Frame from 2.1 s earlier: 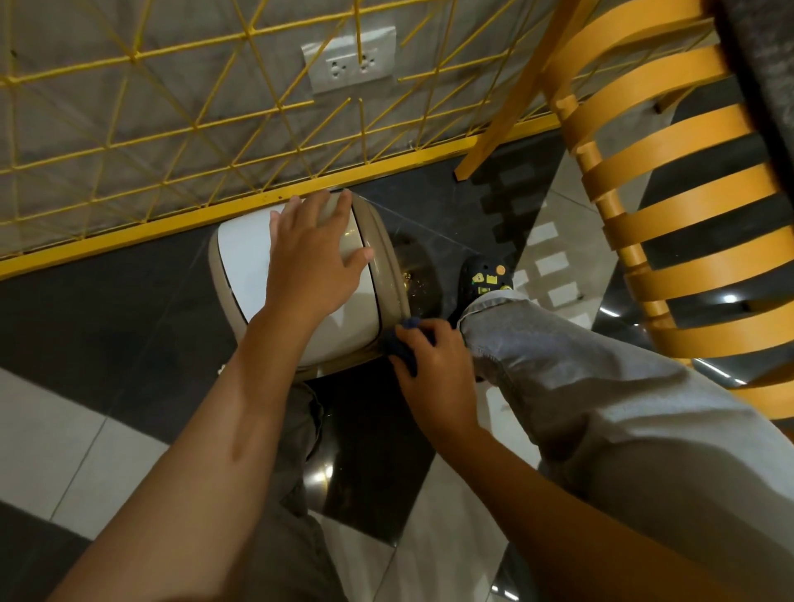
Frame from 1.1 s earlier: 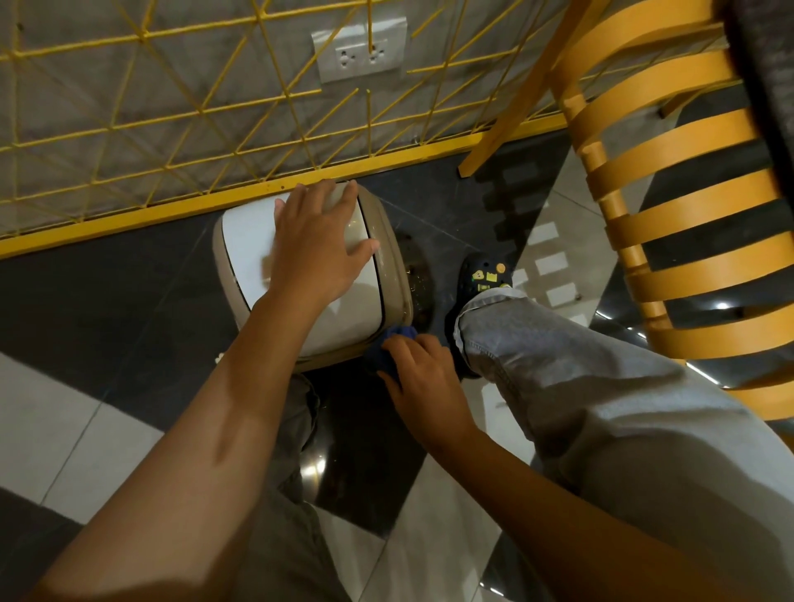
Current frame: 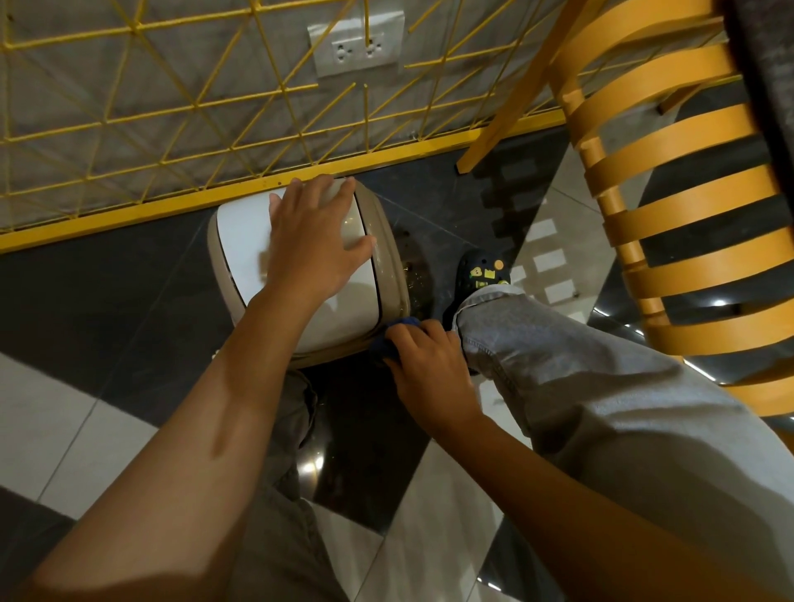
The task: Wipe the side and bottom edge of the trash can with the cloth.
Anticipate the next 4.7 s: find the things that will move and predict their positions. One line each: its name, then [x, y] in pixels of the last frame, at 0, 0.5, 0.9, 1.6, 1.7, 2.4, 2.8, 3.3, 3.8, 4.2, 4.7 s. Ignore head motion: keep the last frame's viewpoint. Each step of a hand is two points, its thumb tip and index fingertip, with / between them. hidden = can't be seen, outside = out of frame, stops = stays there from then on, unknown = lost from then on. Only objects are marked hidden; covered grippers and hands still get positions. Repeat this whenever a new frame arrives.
blue cloth: [397, 338] [404, 343] [412, 345] [423, 305] [418, 334] [417, 298] [397, 226] [413, 281] [398, 230] [387, 203] [416, 301]
left hand: [372, 226]/[350, 169] [385, 242]/[356, 174] [385, 258]/[357, 170] stops
right hand: [389, 365]/[390, 343] [396, 348]/[404, 326] [404, 323]/[416, 307] [406, 300]/[413, 286] [405, 319]/[412, 308] [407, 291]/[409, 286] [390, 225]/[394, 220] [400, 288]/[402, 279] [391, 240]/[391, 233] [380, 203]/[382, 199] [402, 294]/[405, 286]

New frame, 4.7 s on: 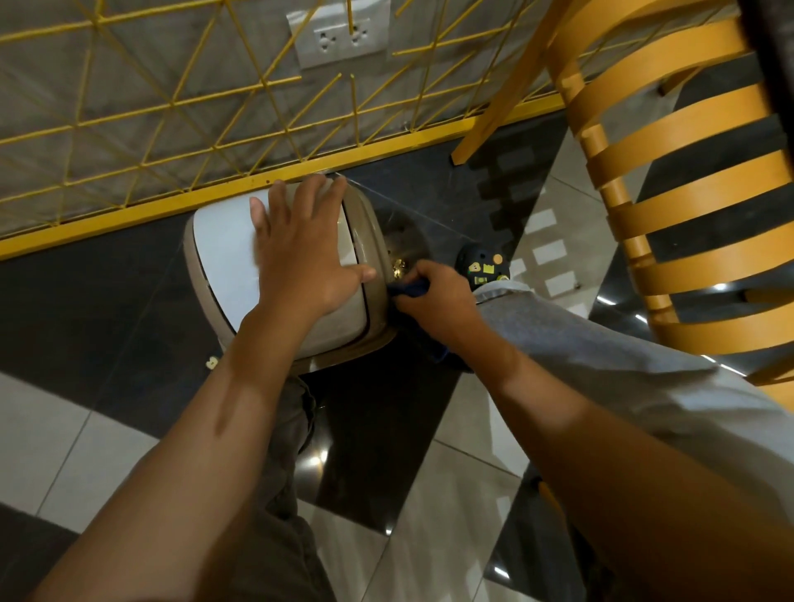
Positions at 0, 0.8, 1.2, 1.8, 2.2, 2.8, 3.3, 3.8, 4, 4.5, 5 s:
beige trash can with white swing lid: [290, 273] [288, 275] [301, 285] [318, 287] [316, 285] [313, 284] stops
blue cloth: [412, 304] [403, 336] [401, 368] [413, 324] [426, 268] [423, 301] [418, 302] [410, 312] [414, 304] [398, 357] [417, 255]
left hand: [374, 260]/[341, 168] [373, 264]/[343, 171] [374, 300]/[377, 203] [389, 290]/[375, 200] [392, 287]/[378, 203] [386, 291]/[376, 205] [387, 293]/[379, 205] [387, 295]/[379, 203] [385, 292]/[377, 204] [386, 287]/[377, 201] [390, 287]/[383, 198]
right hand: [397, 297]/[400, 289] [392, 300]/[396, 297] [386, 335]/[392, 326] [406, 307]/[411, 299] [416, 237]/[420, 230] [406, 266]/[411, 261] [410, 263]/[413, 260] [398, 277]/[408, 272] [404, 265]/[409, 261] [390, 315]/[399, 302] [410, 223]/[406, 216]

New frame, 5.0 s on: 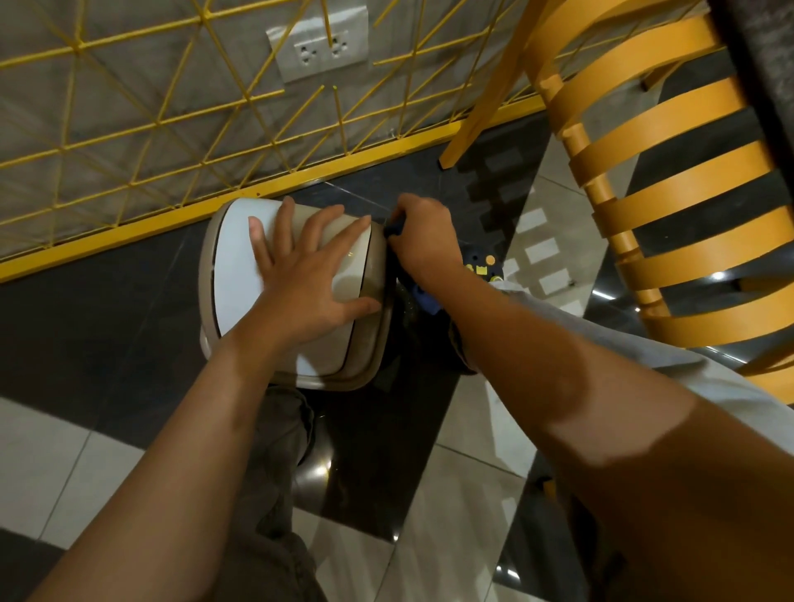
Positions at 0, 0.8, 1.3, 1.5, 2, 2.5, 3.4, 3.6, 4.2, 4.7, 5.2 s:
beige trash can with white swing lid: [296, 293] [262, 276] [256, 279] [254, 279] [251, 280] [255, 278] [255, 274] [256, 276] [254, 279] [285, 301] [290, 300]
blue cloth: [407, 261] [373, 356] [362, 354] [358, 296] [359, 305] [342, 233] [329, 209] [338, 219] [374, 314] [402, 317] [368, 318]
left hand: [380, 294]/[368, 206] [344, 250]/[311, 177] [283, 232]/[246, 184] [282, 232]/[243, 185] [278, 232]/[236, 187] [282, 234]/[240, 187] [282, 235]/[243, 189] [280, 235]/[240, 190] [281, 235]/[240, 188] [323, 280]/[314, 219] [327, 275]/[314, 216]
right hand: [398, 229]/[394, 222] [362, 321]/[370, 314] [354, 321]/[358, 312] [352, 289]/[352, 281] [353, 296]/[353, 285] [341, 232]/[340, 222] [332, 206]/[327, 200] [331, 211]/[330, 200] [370, 275]/[364, 265] [431, 280]/[411, 277] [352, 312]/[370, 283]

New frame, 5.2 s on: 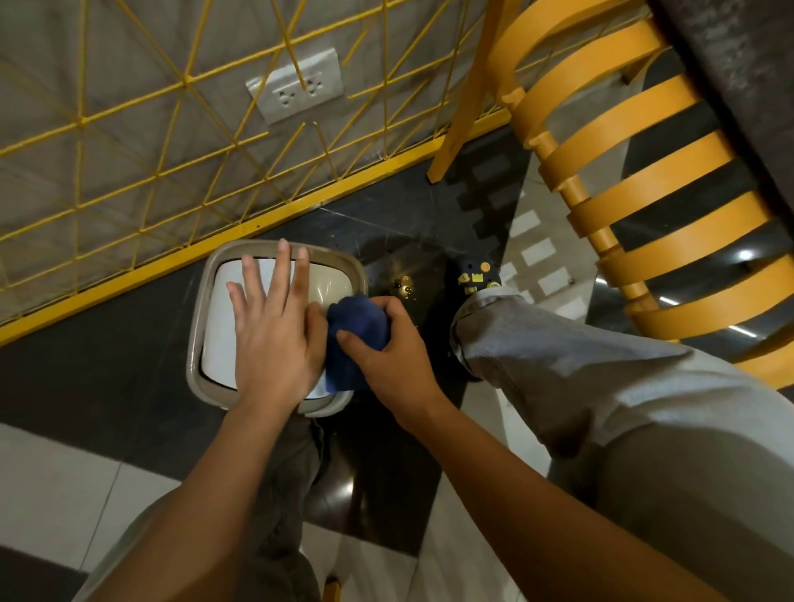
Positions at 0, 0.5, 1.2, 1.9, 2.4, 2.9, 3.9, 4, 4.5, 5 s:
beige trash can with white swing lid: [278, 328] [272, 329] [274, 330] [274, 330] [283, 325] [277, 339] [269, 340] [269, 340] [260, 336] [260, 336]
blue cloth: [355, 338] [319, 245] [312, 283] [391, 311] [378, 364] [378, 330] [372, 277] [367, 276] [365, 285] [372, 307]
left hand: [313, 301]/[297, 247] [314, 301]/[267, 242] [314, 240]/[286, 222] [361, 263]/[357, 243] [331, 260]/[306, 236] [341, 303]/[325, 273] [337, 299]/[318, 269] stops
right hand: [339, 333]/[355, 304] [314, 248]/[322, 216] [316, 259]/[299, 253] [397, 284]/[370, 280] [372, 346]/[387, 325] [366, 334]/[381, 308] [367, 283]/[375, 265] [363, 281]/[370, 263] [358, 297]/[363, 278] [361, 316]/[365, 298]

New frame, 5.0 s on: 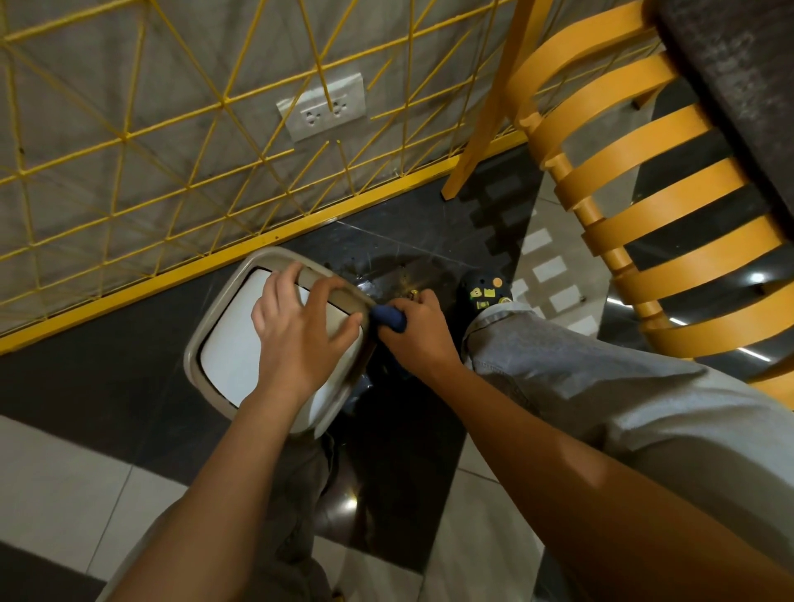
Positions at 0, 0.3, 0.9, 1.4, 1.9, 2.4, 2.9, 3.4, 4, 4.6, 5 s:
beige trash can with white swing lid: [282, 343] [281, 342] [274, 340] [266, 345] [267, 346] [264, 345] [261, 346] [263, 344] [265, 345] [264, 345] [259, 341]
blue cloth: [388, 318] [382, 303] [402, 347] [355, 347] [350, 348] [323, 300] [300, 264] [347, 319] [323, 290] [350, 333] [389, 343]
left hand: [354, 314]/[336, 285] [353, 313]/[337, 285] [345, 346]/[343, 305] [295, 300]/[268, 267] [299, 307]/[272, 272] [294, 306]/[270, 268] [288, 302]/[262, 266] [303, 306]/[284, 273] [301, 305]/[280, 276] [302, 306]/[283, 276] [299, 312]/[292, 276]
right hand: [378, 326]/[382, 309] [374, 312]/[378, 296] [398, 329]/[403, 317] [348, 330]/[359, 310] [342, 329]/[349, 311] [311, 296]/[317, 271] [300, 274]/[299, 253] [340, 321]/[346, 305] [326, 293]/[331, 276] [344, 336]/[349, 314] [384, 324]/[386, 307]

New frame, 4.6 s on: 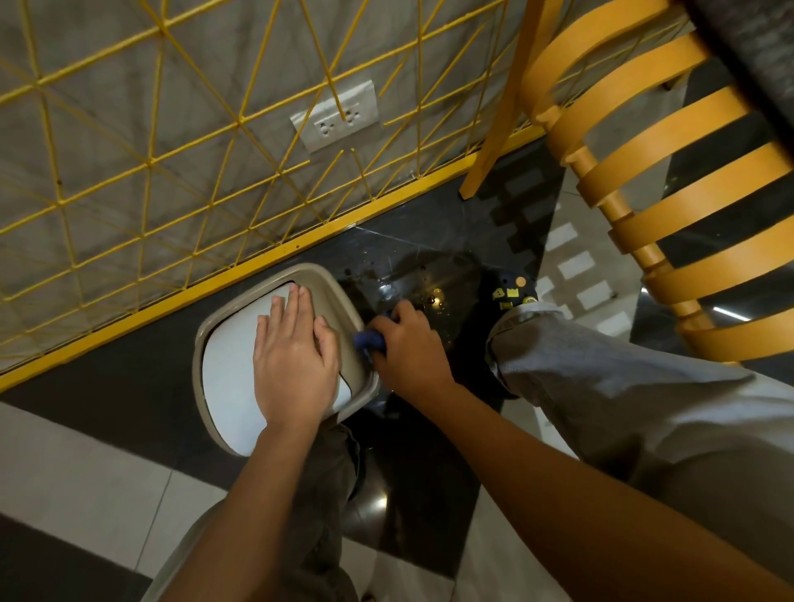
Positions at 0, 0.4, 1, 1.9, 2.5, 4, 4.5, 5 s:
beige trash can with white swing lid: [285, 357] [280, 354] [276, 361] [273, 359] stops
blue cloth: [370, 341] [410, 351] [388, 404] [374, 391] [371, 370] [357, 323] [365, 410] [352, 445]
right hand: [364, 345]/[368, 322] [404, 332]/[406, 314] [370, 387]/[377, 367] [358, 373]/[372, 357] [355, 368]/[369, 350] [344, 323]/[360, 309] [359, 399]/[374, 386] [348, 425]/[363, 415]

